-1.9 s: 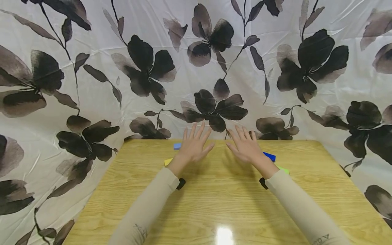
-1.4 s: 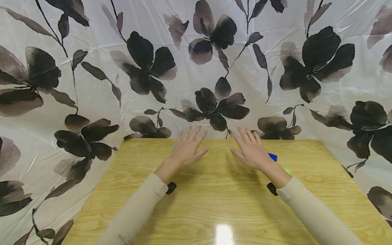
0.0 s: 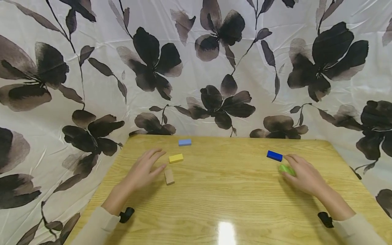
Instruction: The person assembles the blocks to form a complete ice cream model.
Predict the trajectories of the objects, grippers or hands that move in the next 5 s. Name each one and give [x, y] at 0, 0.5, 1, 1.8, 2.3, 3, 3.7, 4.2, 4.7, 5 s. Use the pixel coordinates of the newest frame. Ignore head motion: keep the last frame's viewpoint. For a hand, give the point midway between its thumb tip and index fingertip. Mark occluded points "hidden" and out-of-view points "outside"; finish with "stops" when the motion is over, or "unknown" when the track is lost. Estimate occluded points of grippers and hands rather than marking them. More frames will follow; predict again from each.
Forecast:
left hand: [161, 157] [156, 167] [161, 173] [165, 176] [166, 175] [164, 176] [163, 176] [164, 175] [165, 175] [169, 174]
right hand: [275, 162] [281, 167] [284, 168] [282, 171] [282, 172] [282, 173] [282, 174] [282, 175] [280, 175] [277, 174]

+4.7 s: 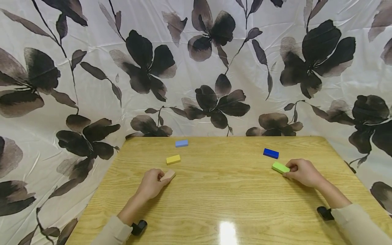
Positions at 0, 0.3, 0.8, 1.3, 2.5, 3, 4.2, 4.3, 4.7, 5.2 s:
natural wood block: [168, 176] [171, 175] [179, 174] [186, 172] [204, 175] [211, 175] [220, 177] [220, 176] [223, 177] [224, 177]
lime green block: [281, 168] [278, 168] [272, 164] [263, 164] [247, 163] [241, 163] [230, 167] stops
left hand: [162, 177] [166, 176] [174, 174] [182, 174] [198, 176] [205, 176] [214, 178] [215, 178] [217, 179] [218, 180]
right hand: [276, 172] [273, 171] [267, 168] [259, 167] [244, 167] [237, 166] [227, 169] stops

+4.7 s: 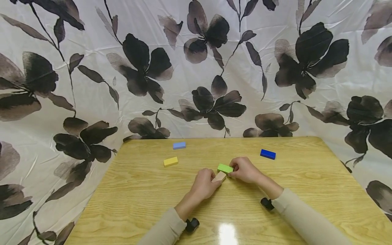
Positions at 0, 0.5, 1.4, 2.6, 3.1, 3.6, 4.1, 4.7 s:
natural wood block: [219, 178] [220, 178] [224, 180] [227, 183] stops
left hand: [213, 180] [214, 181] [218, 181] [219, 185] stops

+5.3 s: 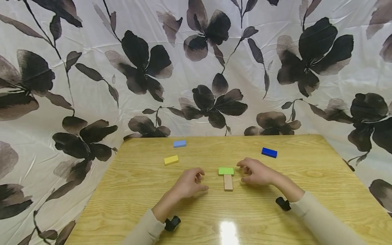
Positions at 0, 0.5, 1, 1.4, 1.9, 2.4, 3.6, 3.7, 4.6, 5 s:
left hand: [201, 180] [178, 175] [164, 163] [162, 162] [160, 162] [161, 162] [163, 162] stops
right hand: [233, 171] [246, 167] [260, 161] [267, 155] [268, 154] [268, 154] [267, 155] [266, 155] stops

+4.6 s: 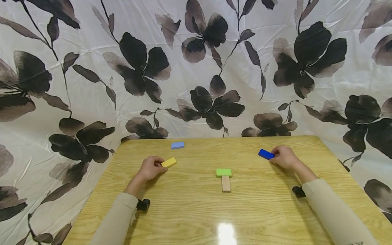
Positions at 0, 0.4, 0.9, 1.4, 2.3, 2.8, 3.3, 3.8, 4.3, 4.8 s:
yellow block: [168, 163] [171, 164] [176, 163] [181, 164] [189, 163] [194, 164] [200, 164] [205, 164] [210, 164] [214, 163]
dark blue block: [266, 154] [265, 155] [263, 157] [260, 156] [255, 156] [252, 156] [248, 157] [242, 158] [237, 158] [235, 156]
left hand: [161, 165] [163, 166] [168, 165] [172, 165] [181, 165] [185, 165] [192, 166] [197, 166] [202, 165] [206, 164]
right hand: [263, 157] [261, 158] [260, 159] [256, 158] [252, 159] [249, 158] [245, 159] [240, 160] [235, 160] [233, 159]

